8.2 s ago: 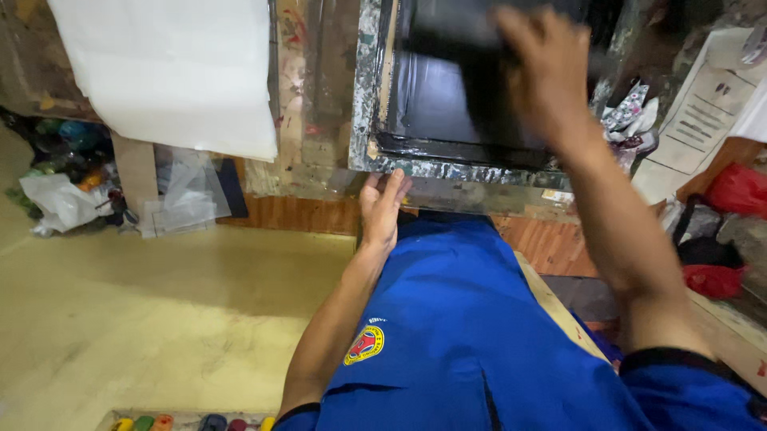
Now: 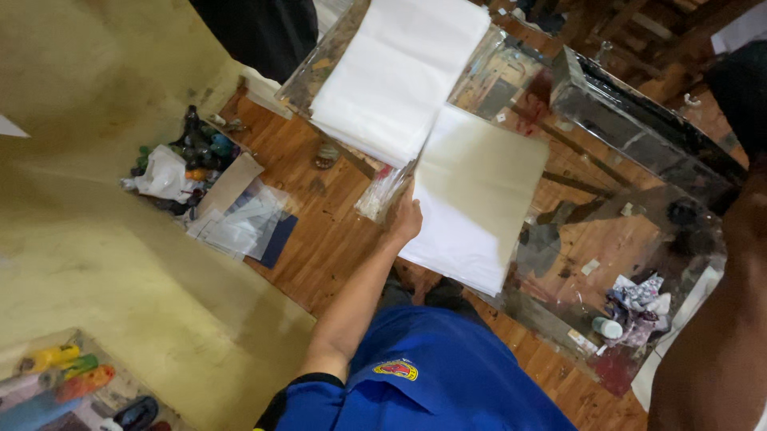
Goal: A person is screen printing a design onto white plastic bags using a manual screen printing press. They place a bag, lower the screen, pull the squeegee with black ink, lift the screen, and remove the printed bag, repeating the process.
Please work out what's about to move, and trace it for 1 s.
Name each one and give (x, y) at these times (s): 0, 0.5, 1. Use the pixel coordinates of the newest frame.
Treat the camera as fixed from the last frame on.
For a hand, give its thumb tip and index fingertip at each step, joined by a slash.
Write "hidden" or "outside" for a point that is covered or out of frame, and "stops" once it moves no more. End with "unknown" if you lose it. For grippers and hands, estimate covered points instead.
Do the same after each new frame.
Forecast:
stack of blank white plastic bags: (473, 198) (481, 209) (486, 211)
left hand: (416, 201)/(413, 179) (427, 210)/(424, 190) (445, 186)/(432, 183)

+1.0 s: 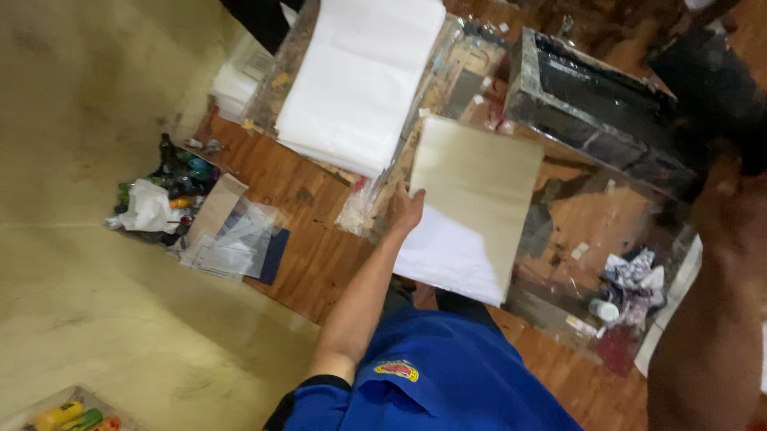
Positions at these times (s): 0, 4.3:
stack of blank white plastic bags: (467, 210) (518, 227)
left hand: (423, 190)/(410, 187) (481, 172)/(477, 176)

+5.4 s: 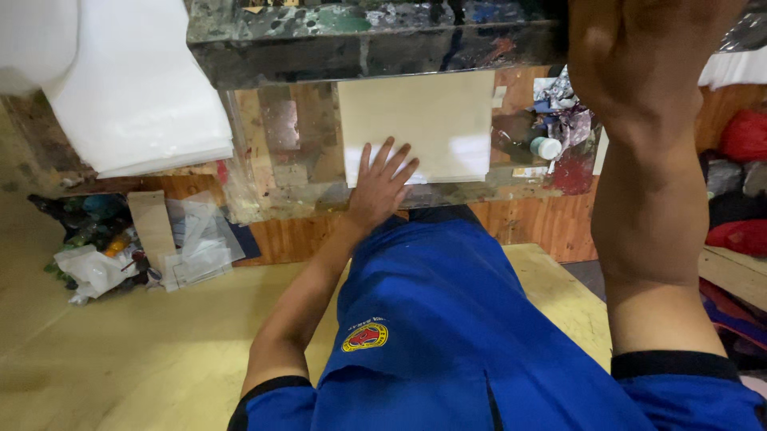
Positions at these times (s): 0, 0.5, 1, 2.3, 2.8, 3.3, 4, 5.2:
ink-stained screen printing frame: hidden hidden (425, 90) (421, 31) (416, 36) (416, 49) (420, 52) (405, 32)
black squeegee: hidden hidden (482, 53) hidden outside outside (427, 115) (423, 32)
stack of blank white plastic bags: (416, 126) (416, 127) (399, 171) stops
left hand: (411, 187)/(418, 161) (409, 182)/(418, 162) (408, 187)/(380, 142) (376, 180)/(370, 169) (376, 179)/(372, 170) (376, 178)/(372, 170) (375, 167)/(372, 165) (377, 189)/(370, 173)

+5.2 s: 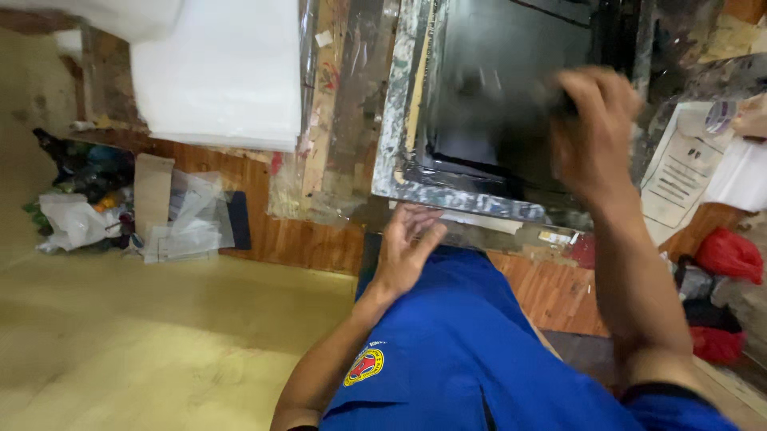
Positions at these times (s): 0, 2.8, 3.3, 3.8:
ink-stained screen printing frame: (509, 102) (533, 71) (537, 144) (491, 119)
black squeegee: (527, 108) hidden (597, 156) (497, 173)
printed white plastic bag: hidden (318, 107) (290, 101) (290, 101)
left hand: (443, 227)/(434, 210) (218, 147)/(194, 138) (383, 217)/(346, 187) (412, 200)/(404, 198)
right hand: (555, 119)/(557, 81) (748, 58)/(725, 87) (620, 189)/(633, 156) (499, 189)/(499, 158)

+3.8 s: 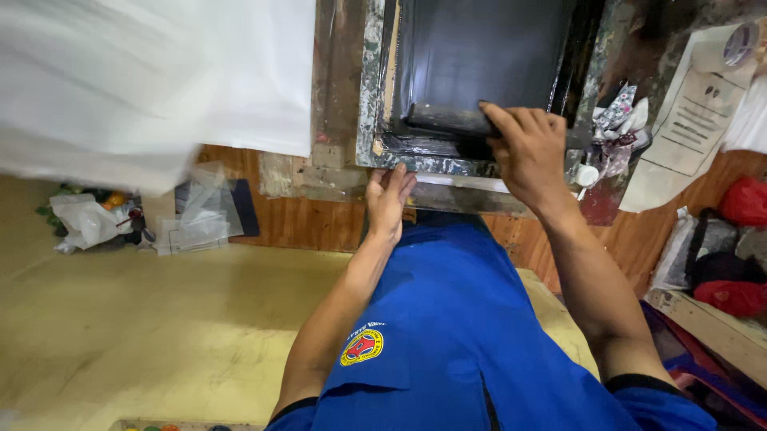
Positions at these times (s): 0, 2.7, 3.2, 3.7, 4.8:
ink-stained screen printing frame: (479, 69) hidden hidden (524, 49) (468, 82)
black squeegee: (485, 125) hidden hidden (586, 16) hidden
printed white plastic bag: hidden (486, 78) (298, 53) (234, 42) hidden
left hand: (403, 166)/(395, 165) (429, 140)/(432, 138) (166, 74)/(144, 62) (250, 138)/(199, 131) (411, 176)/(399, 171)

